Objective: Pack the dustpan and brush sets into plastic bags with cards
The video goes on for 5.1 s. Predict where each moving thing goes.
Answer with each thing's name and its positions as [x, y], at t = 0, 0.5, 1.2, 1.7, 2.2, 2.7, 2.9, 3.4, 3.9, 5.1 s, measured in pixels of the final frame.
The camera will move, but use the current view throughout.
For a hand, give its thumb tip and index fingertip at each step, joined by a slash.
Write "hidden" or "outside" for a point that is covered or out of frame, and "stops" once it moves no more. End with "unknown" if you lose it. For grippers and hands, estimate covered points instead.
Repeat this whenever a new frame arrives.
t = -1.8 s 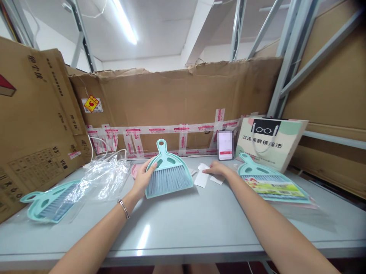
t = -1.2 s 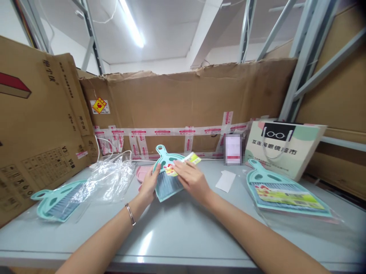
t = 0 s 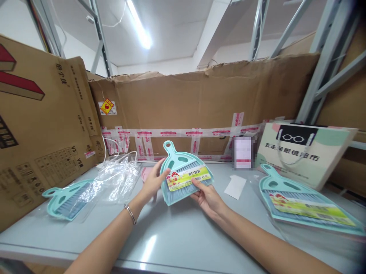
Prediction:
teal dustpan and brush set: [183, 174] [187, 171] [177, 193] [181, 178] [186, 171] [184, 177] [183, 176] [181, 167] [184, 161] [185, 161]
yellow-green printed card: [188, 177] [193, 173] [182, 191] [192, 181] [192, 174] [186, 177] [184, 175] [182, 167] [185, 163] [187, 167]
clear plastic bag: [116, 183] [115, 176] [160, 153] [176, 159] [183, 155] [181, 164] [181, 170] [181, 170] [185, 167] [185, 164]
left hand: [169, 167]/[167, 157] [115, 183]/[118, 179] [159, 164]/[162, 164] [184, 183]/[193, 182] [182, 175]/[177, 166] [179, 178]/[176, 174] [175, 175]/[174, 176] [174, 174]/[174, 172] [174, 174]/[174, 170] [168, 169]/[159, 157]
right hand: [191, 178]/[191, 173] [196, 174]/[195, 168] [186, 186]/[184, 185] [189, 180]/[187, 179] [196, 173]/[195, 168] [197, 171]/[197, 173] [197, 176]/[194, 174] [196, 176]/[197, 175] [197, 176]/[199, 170] [199, 169]/[199, 161]

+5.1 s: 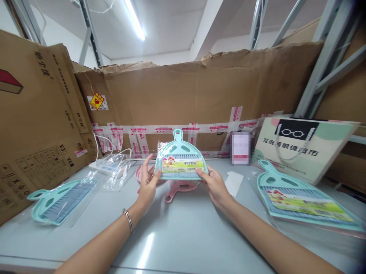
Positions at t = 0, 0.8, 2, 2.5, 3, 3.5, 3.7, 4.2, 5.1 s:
teal dustpan and brush set: [180, 159] [184, 158] hidden [278, 184] stops
yellow-green printed card: [182, 165] [187, 165] hidden [286, 191] stops
clear plastic bag: [180, 162] [184, 161] hidden [282, 188] stops
pink dustpan: [142, 174] [142, 174] [150, 173] [161, 155] [166, 168] [136, 148] [143, 153] [149, 160] [155, 171]
pink brush with white bristles: [182, 186] [182, 186] [182, 186] [182, 186] [182, 186] [176, 181] [178, 181] [182, 184] [168, 177]
left hand: [161, 169]/[153, 156] [166, 173]/[164, 163] [154, 181]/[158, 182] [138, 164]/[148, 167] [139, 157]/[144, 148] [122, 152]/[122, 147] [127, 153]/[128, 149] [137, 159]/[140, 154] [152, 166]/[158, 156]
right hand: [195, 168]/[195, 159] [202, 161]/[199, 162] unknown

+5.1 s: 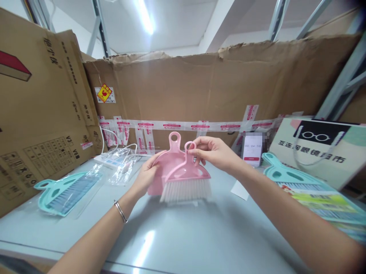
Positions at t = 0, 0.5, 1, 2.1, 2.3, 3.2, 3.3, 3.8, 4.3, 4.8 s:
pink dustpan: [166, 167] [187, 185] [189, 188] [191, 194] [191, 195] [192, 197] [190, 197] [190, 196] [187, 181] [180, 171]
pink brush with white bristles: [186, 176] [188, 180] [190, 184] [192, 189] [192, 190] [192, 191] [193, 191] [192, 191] [188, 178] [181, 169]
left hand: [161, 163]/[166, 152] [177, 169]/[180, 162] [178, 171]/[181, 165] [181, 177]/[186, 167] [180, 177]/[186, 167] [177, 182]/[187, 169] [178, 182]/[187, 169] [177, 181]/[187, 169] [176, 170]/[178, 164] [169, 163]/[169, 160]
right hand: [186, 152]/[192, 152] [191, 146]/[191, 146] [188, 161]/[188, 163] [188, 165]/[188, 165] [187, 165]/[187, 165] [189, 168]/[184, 167] [189, 166]/[186, 168] [185, 166]/[187, 168] [188, 167]/[186, 163] [246, 179]/[231, 173]

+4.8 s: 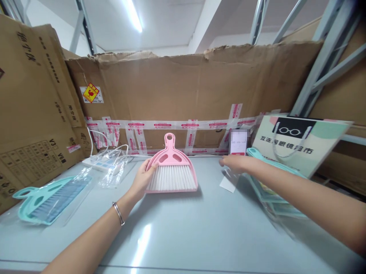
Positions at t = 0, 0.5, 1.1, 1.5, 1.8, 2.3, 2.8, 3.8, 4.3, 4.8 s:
pink dustpan: [171, 170] [170, 168] [167, 166] [166, 166] [168, 168] [172, 167] [169, 160] [178, 187] [182, 182] [187, 171]
pink brush with white bristles: [171, 167] [170, 166] [167, 164] [166, 164] [168, 166] [171, 164] [168, 157] [177, 182] [181, 177] [186, 167]
yellow-green printed card: [229, 182] [229, 183] [207, 167] [222, 185] [195, 222] [174, 175] [174, 165] [182, 189] [187, 180] [193, 173]
clear plastic bag: [111, 170] [111, 170] [111, 170] [111, 170] [111, 170] [111, 170] [111, 170] [142, 151] [169, 152] [180, 150]
left hand: [160, 162]/[160, 160] [158, 161]/[158, 159] [155, 160]/[155, 158] [155, 160]/[156, 159] [157, 161]/[159, 162] [154, 158]/[163, 162] [162, 163]/[159, 159] [132, 158]/[133, 160] [166, 170]/[169, 168] [171, 169]/[161, 154]
right hand: [233, 173]/[220, 169] [239, 187]/[224, 179] [212, 166]/[211, 169] [219, 179]/[218, 178] [209, 200]/[190, 182] [185, 173]/[183, 165] [189, 171]/[193, 169] [185, 187]/[182, 184] [186, 183]/[184, 178] [192, 176]/[192, 170]

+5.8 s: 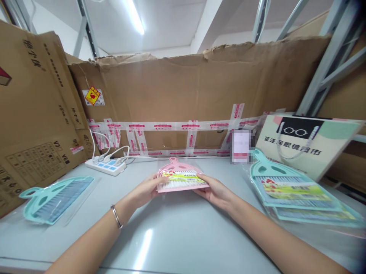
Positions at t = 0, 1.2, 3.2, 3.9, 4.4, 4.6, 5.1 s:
pink dustpan: [180, 175] [183, 165] [173, 187] [178, 176] [201, 158] [216, 153] [171, 173]
pink brush with white bristles: [180, 173] [184, 163] [172, 183] [177, 172] [201, 155] [215, 149] [174, 171]
yellow-green printed card: [183, 177] [189, 162] [179, 176] [184, 173] [197, 178] [200, 186] [200, 186]
clear plastic bag: [179, 172] [183, 174] [175, 190] [180, 179] [131, 168] [114, 164] [106, 168]
left hand: [171, 178]/[173, 175] [165, 170]/[165, 164] [163, 171]/[164, 174] [168, 174]/[163, 168] unknown
right hand: [195, 175]/[192, 175] [197, 173]/[202, 176] [191, 181]/[189, 180] [193, 178]/[194, 174] [216, 165]/[215, 163] [231, 156]/[231, 153] [199, 166]/[200, 160]

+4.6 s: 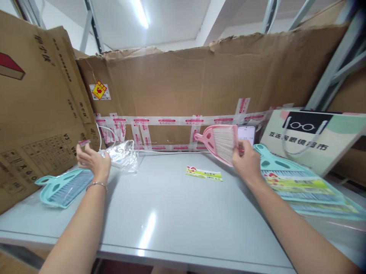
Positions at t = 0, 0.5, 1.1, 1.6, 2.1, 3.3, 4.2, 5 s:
teal dustpan and brush set: [290, 178] [290, 178] [290, 178] [290, 178] [290, 178] hidden [179, 159] [183, 154]
yellow-green printed card: [297, 183] [297, 183] [297, 183] [297, 183] [297, 183] hidden [187, 154] [193, 155]
clear plastic bag: [294, 183] [294, 183] [294, 183] [294, 183] [294, 183] hidden [186, 161] [193, 156]
pink dustpan: [219, 143] [176, 160] [150, 150] [154, 162] [151, 164] [151, 159] stops
pink brush with white bristles: [218, 142] [178, 159] [205, 148] [182, 157] [183, 165] stops
left hand: [109, 151]/[93, 144] [163, 159]/[163, 150] [134, 142]/[135, 139] [148, 155]/[142, 148] [141, 175]/[149, 176] [188, 188]/[193, 181] [172, 161]/[170, 159] [172, 161]/[174, 156]
right hand: [234, 149]/[234, 147] [202, 157]/[203, 153] [207, 142]/[214, 146] [190, 167]/[189, 168] [196, 168]/[188, 162] unknown

